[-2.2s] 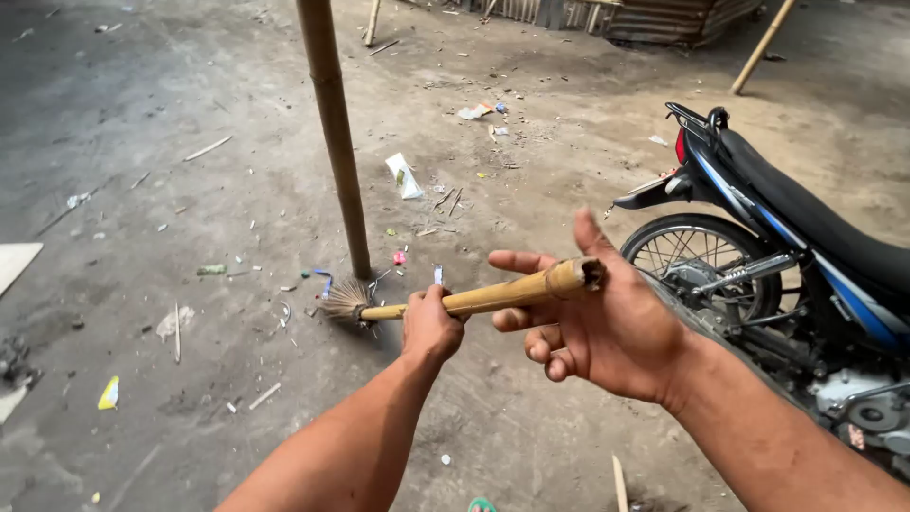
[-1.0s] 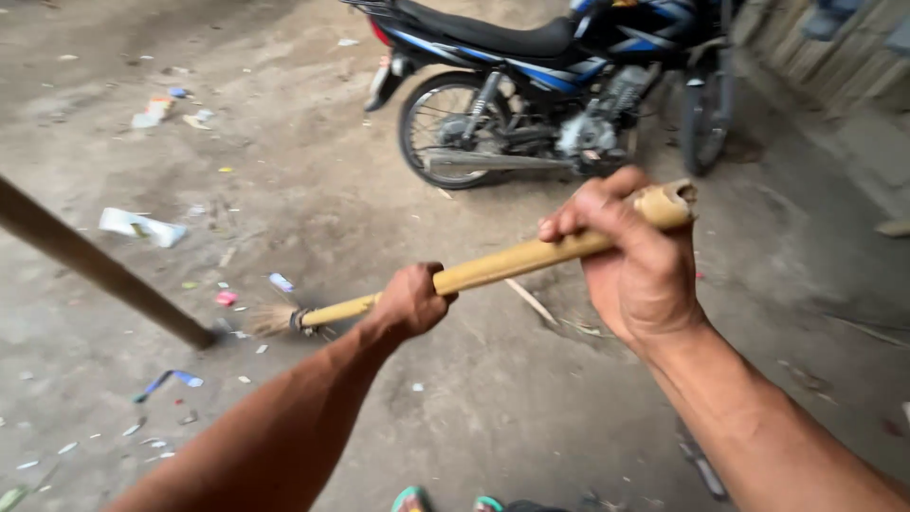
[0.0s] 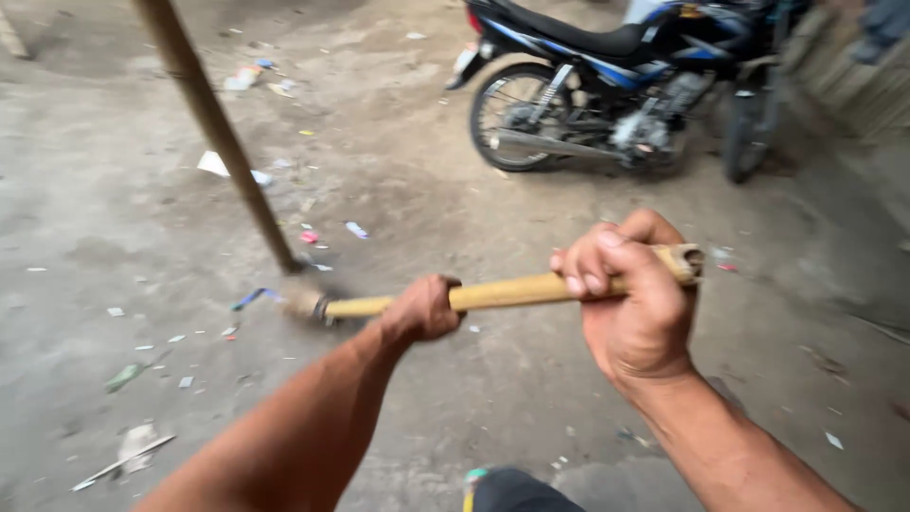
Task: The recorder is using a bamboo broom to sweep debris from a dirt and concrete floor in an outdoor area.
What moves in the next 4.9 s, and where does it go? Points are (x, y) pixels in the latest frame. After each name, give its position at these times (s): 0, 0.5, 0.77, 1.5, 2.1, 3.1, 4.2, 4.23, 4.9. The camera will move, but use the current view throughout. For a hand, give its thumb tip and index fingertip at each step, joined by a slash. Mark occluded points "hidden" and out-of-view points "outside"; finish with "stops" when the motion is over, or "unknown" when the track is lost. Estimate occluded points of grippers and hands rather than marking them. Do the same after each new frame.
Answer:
bamboo-handled stick broom: (452, 299) (365, 369) (444, 382) outside outside (376, 349) (392, 171) (403, 166) (447, 120)
small blue and white sachet: (355, 229) (355, 229) (355, 229) (355, 229) (355, 229) (355, 229) (355, 229) (355, 229) (249, 97)
blue strip wrapper: (257, 296) (128, 355) (128, 355) (128, 355) (128, 355) (128, 355) (128, 355) (128, 355) hidden
left hand: (457, 306)/(462, 300) (377, 376)/(376, 369) (443, 374)/(442, 367) outside outside (392, 355)/(390, 347) (435, 207)/(442, 198) (441, 203)/(450, 194) (450, 159)/(457, 158)
right hand: (609, 239)/(622, 262) (483, 305)/(495, 324) (654, 336)/(671, 368) outside outside (543, 274)/(555, 299) (450, 43)/(454, 62) (455, 36)/(459, 54) (534, 36)/(538, 50)

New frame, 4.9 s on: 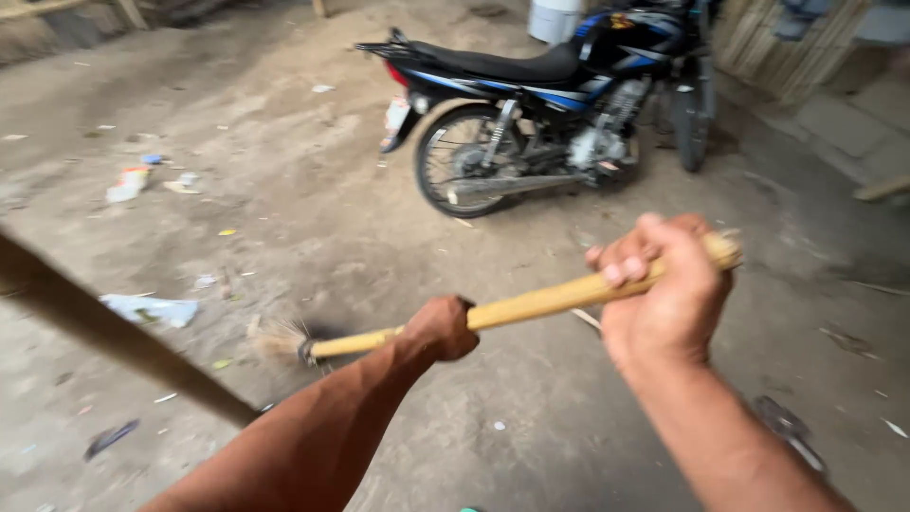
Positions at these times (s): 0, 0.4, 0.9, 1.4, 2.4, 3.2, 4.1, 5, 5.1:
bamboo-handled stick broom: (472, 319) (412, 232) (285, 160) (241, 173) (186, 105) (191, 57) (128, 41) outside outside
long whitish plastic bag: (149, 309) (149, 309) (149, 309) (88, 153) (27, 106) (69, 258) (69, 258) hidden hidden
small blue and white sachet: (111, 438) (96, 418) (96, 418) hidden hidden hidden hidden hidden hidden
left hand: (467, 336)/(472, 323) (434, 264)/(434, 251) (322, 194)/(329, 187) (270, 216)/(274, 213) (213, 146)/(221, 150) (211, 97)/(217, 99) (161, 82)/(166, 83) (196, 25)/(199, 27) (211, 11)/(214, 13)
right hand: (651, 222)/(669, 247) (481, 113)/(496, 134) (326, 37)/(336, 55) (283, 70)/(293, 76) (223, 20)/(229, 28) outside outside outside outside

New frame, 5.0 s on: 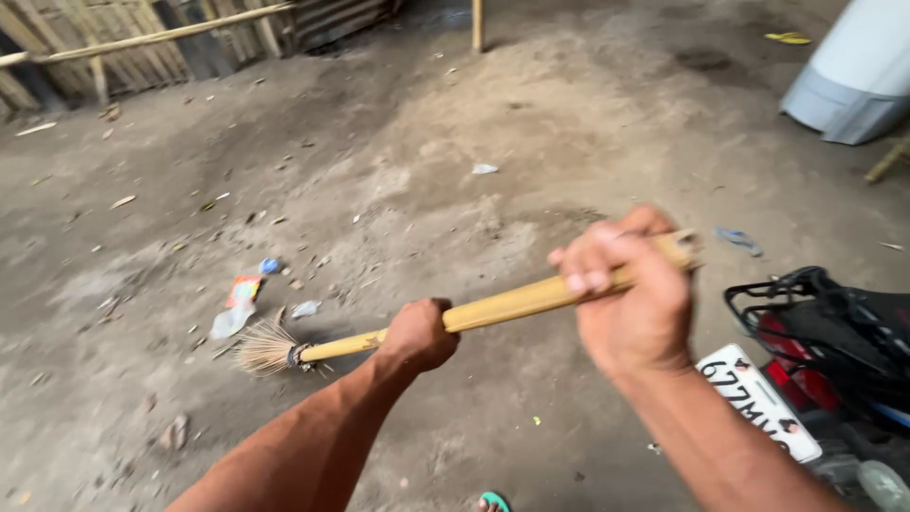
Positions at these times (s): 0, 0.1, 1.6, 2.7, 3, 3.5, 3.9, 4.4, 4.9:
bamboo-handled stick broom: (448, 320) (491, 283) (414, 132) (553, 34) (483, 41) (430, 73) (392, 114) (217, 180) (249, 233)
orange snack wrapper: (245, 290) (245, 290) (245, 290) (245, 290) (245, 290) (245, 290) (245, 290) outside outside
small blue plastic cup: (270, 266) (270, 266) (307, 112) hidden hidden (263, 232) (263, 232) (14, 191) (126, 302)
small clear plastic scrap: (485, 169) (485, 169) (485, 169) (485, 169) outside (336, 32) (234, 64) hidden hidden
left hand: (452, 329)/(451, 321) (491, 299)/(489, 291) (422, 173)/(424, 175) (562, 79)/(563, 81) (489, 82)/(491, 84) (434, 115)/(430, 115) (410, 155)/(409, 154) (259, 208)/(263, 204) (287, 253)/(297, 257)
right hand: (605, 232)/(626, 253) (678, 194)/(694, 219) (478, 50)/(487, 58) outside outside outside/(510, 4) (429, 24)/(440, 32) (267, 72)/(277, 85) (304, 111)/(314, 128)

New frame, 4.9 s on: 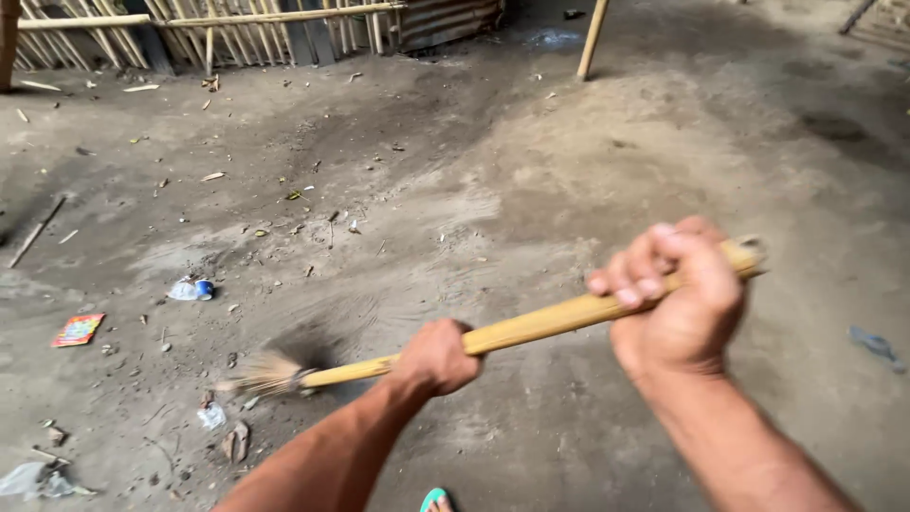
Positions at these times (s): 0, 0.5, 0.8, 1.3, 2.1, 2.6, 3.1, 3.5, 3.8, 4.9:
bamboo-handled stick broom: (466, 343) (512, 336) (274, 329) (343, 212) (402, 111) (256, 136) (225, 134) (192, 204) (236, 150) (284, 71)
left hand: (472, 348)/(474, 349) (528, 339)/(532, 331) (328, 340)/(335, 342) (395, 243)/(407, 242) (420, 150)/(427, 158) (291, 173)/(301, 178) (278, 170)/(293, 176) (244, 234)/(251, 239) (291, 184)/(302, 189) (327, 117)/(337, 121)
right hand: (663, 230)/(680, 260) (763, 298)/(776, 344) (371, 242)/(383, 273) (403, 118)/(407, 157) (480, 16)/(482, 32) (310, 19)/(306, 33) outside/(246, 27) (258, 92)/(259, 115) (262, 45)/(264, 69) outside

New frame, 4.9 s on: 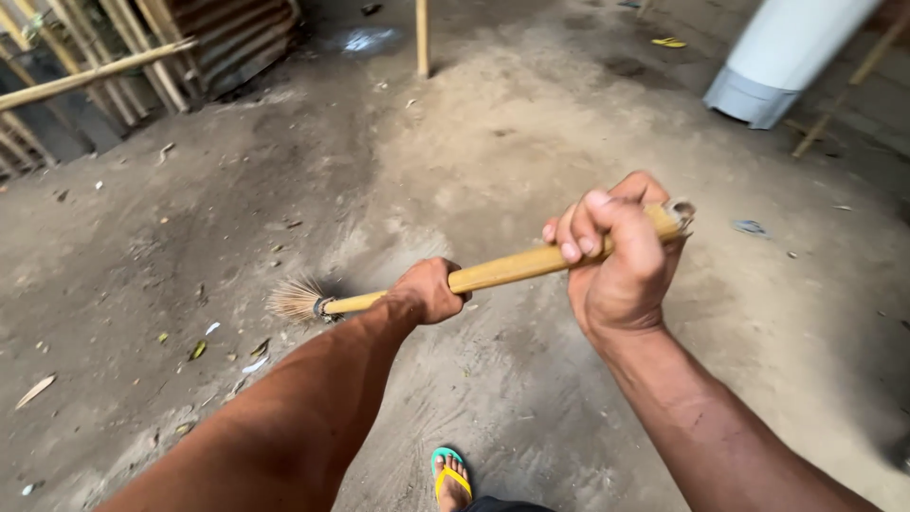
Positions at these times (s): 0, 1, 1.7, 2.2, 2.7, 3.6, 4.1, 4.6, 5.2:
bamboo-handled stick broom: (455, 282) (305, 233) (120, 202) (106, 179) (70, 159) (222, 397) outside outside outside
left hand: (463, 295)/(461, 290) (339, 260)/(343, 254) (193, 228)/(198, 223) (161, 218)/(165, 214) (143, 197)/(146, 194) (301, 388)/(314, 376) outside outside outside
right hand: (605, 197)/(617, 217) (356, 149)/(371, 165) (131, 94)/(151, 110) (133, 72)/(145, 81) (54, 43)/(83, 56) (292, 292)/(314, 341) outside outside outside

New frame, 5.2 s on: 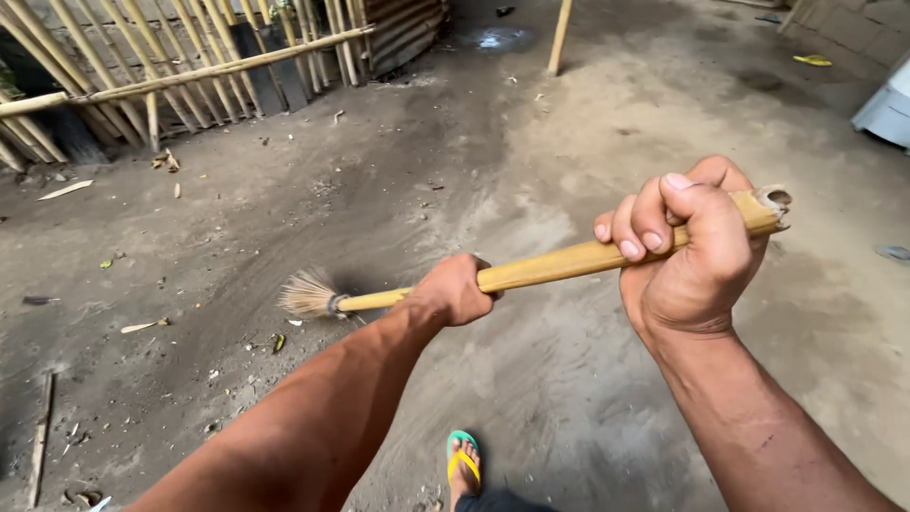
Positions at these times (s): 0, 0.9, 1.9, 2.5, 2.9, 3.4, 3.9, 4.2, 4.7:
bamboo-handled stick broom: (483, 280) (377, 153) (232, 121) (238, 68) (265, 47) (148, 60) (300, 52) (383, 73) (386, 44)
left hand: (492, 293)/(494, 288) (391, 188)/(393, 187) (276, 157)/(288, 156) (265, 107)/(272, 112) (303, 93)/(315, 97) (179, 97)/(190, 102) (336, 92)/(346, 96) (414, 118)/(422, 123) (404, 80)/(415, 86)
right hand: (681, 183)/(694, 213) (462, 43)/(474, 60) (263, 17)/(270, 33) outside outside outside outside outside/(378, 11) outside

